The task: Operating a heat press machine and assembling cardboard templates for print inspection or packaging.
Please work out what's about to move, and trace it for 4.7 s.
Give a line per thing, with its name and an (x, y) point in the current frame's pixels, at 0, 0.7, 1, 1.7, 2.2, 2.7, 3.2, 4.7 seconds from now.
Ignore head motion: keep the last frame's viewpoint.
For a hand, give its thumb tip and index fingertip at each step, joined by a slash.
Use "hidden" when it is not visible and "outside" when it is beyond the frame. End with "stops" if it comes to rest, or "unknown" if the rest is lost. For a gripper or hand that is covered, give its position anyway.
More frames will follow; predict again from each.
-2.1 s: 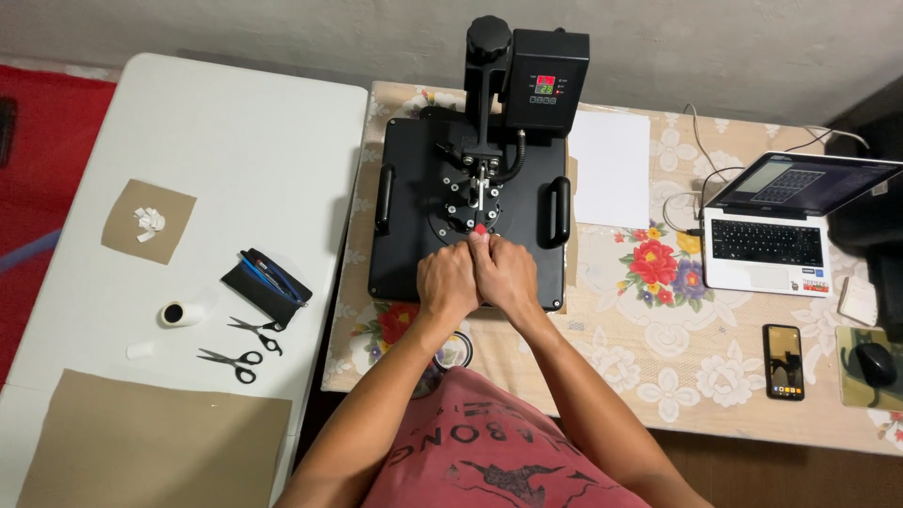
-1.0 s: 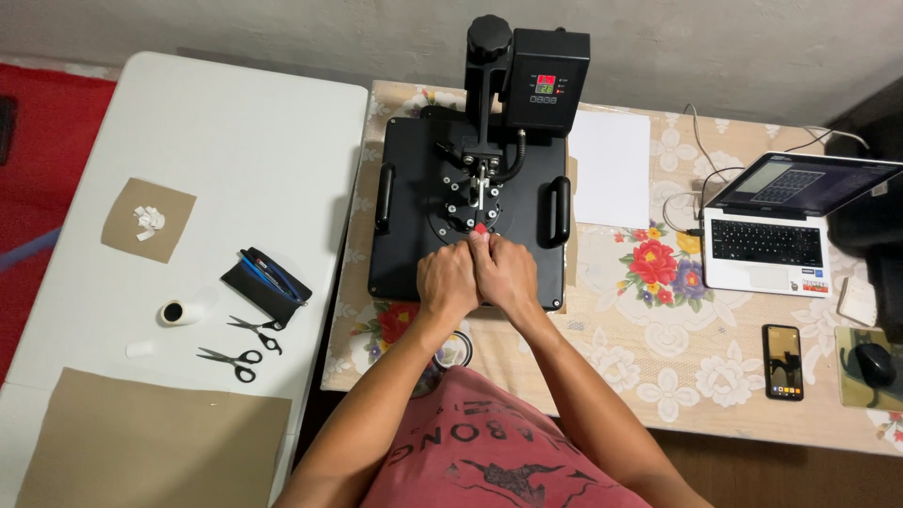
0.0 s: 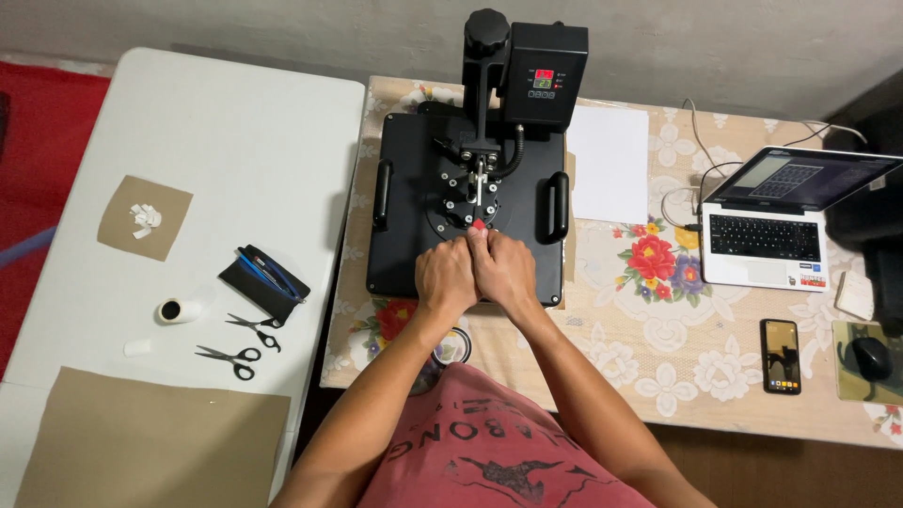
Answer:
left hand: (475, 269)/(465, 260) (476, 266)/(465, 261) (476, 266)/(464, 261) (475, 267)/(465, 260) (475, 268)/(465, 261) (472, 262)/(465, 261) (471, 257)/(465, 243) (491, 237)/(466, 239)
right hand: (475, 228)/(481, 260) (474, 229)/(481, 260) (474, 229)/(482, 260) (474, 229)/(483, 260) (473, 229)/(480, 259) (472, 227)/(476, 259) (489, 214)/(479, 262) (553, 183)/(562, 199)

